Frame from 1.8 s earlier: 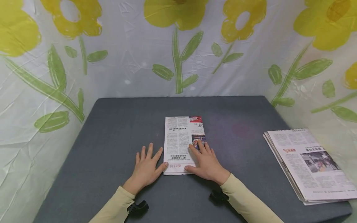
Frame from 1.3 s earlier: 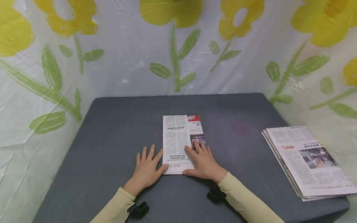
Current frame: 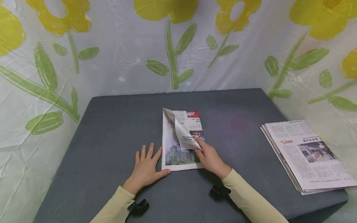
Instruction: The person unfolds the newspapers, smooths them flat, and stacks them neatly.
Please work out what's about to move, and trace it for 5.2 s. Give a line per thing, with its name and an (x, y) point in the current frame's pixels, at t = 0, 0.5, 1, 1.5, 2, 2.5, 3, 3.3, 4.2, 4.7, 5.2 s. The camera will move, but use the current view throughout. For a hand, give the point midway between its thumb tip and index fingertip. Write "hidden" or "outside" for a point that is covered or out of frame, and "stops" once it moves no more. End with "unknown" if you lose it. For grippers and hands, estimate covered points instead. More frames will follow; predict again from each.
newspaper with city skyline photos: (184, 139) (186, 136) (198, 137) (205, 137) stops
right hand: (191, 142) (198, 141) (212, 143) (219, 147) (229, 146) (241, 144) (236, 146) (249, 144) (261, 142) (228, 150) (221, 154)

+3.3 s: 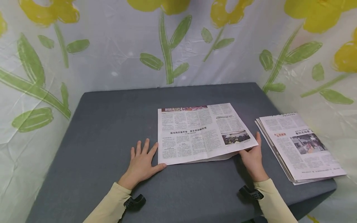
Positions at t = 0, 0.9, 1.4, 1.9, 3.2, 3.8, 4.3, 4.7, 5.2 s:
newspaper with city skyline photos: (203, 133) (201, 133) (200, 133) (201, 134) (189, 133) stops
right hand: (244, 138) (255, 136) (224, 145) (216, 149) (193, 118) (189, 116) (189, 117) (196, 120) (218, 136)

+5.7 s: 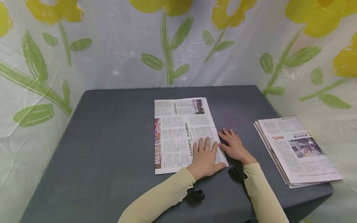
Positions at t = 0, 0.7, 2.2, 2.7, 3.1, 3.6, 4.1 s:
newspaper with city skyline photos: (186, 132) (185, 132) (155, 133) (155, 133) (154, 135) (154, 135) hidden
left hand: (216, 153) (212, 147) unknown
right hand: (215, 138) (217, 135) (214, 141) (214, 141) (213, 140) (188, 145) unknown

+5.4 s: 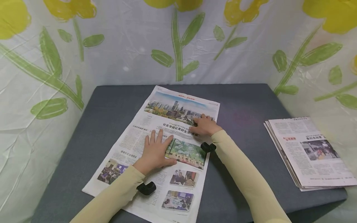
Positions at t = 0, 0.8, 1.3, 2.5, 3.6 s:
newspaper with city skyline photos: (166, 144) (175, 137) (176, 133) stops
left hand: (171, 148) (183, 137) (184, 133) (135, 143) (124, 142)
right hand: (188, 123) (186, 113) unknown

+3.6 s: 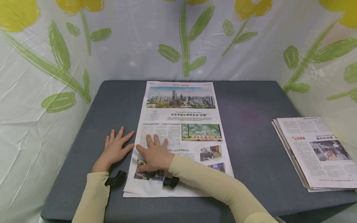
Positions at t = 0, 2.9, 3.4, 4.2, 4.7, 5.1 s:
left hand: (131, 138) (94, 141) (95, 140) (130, 126) (134, 130) (134, 129)

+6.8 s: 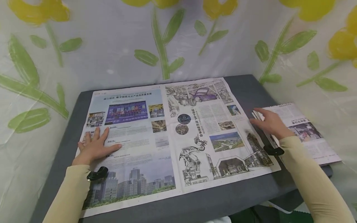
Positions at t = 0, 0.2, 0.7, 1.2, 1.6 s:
folded newspaper with one photo: (298, 133) (298, 133) (293, 136) (291, 131) (261, 104)
right hand: (249, 116) (287, 120) (307, 138) (304, 126) (278, 99)

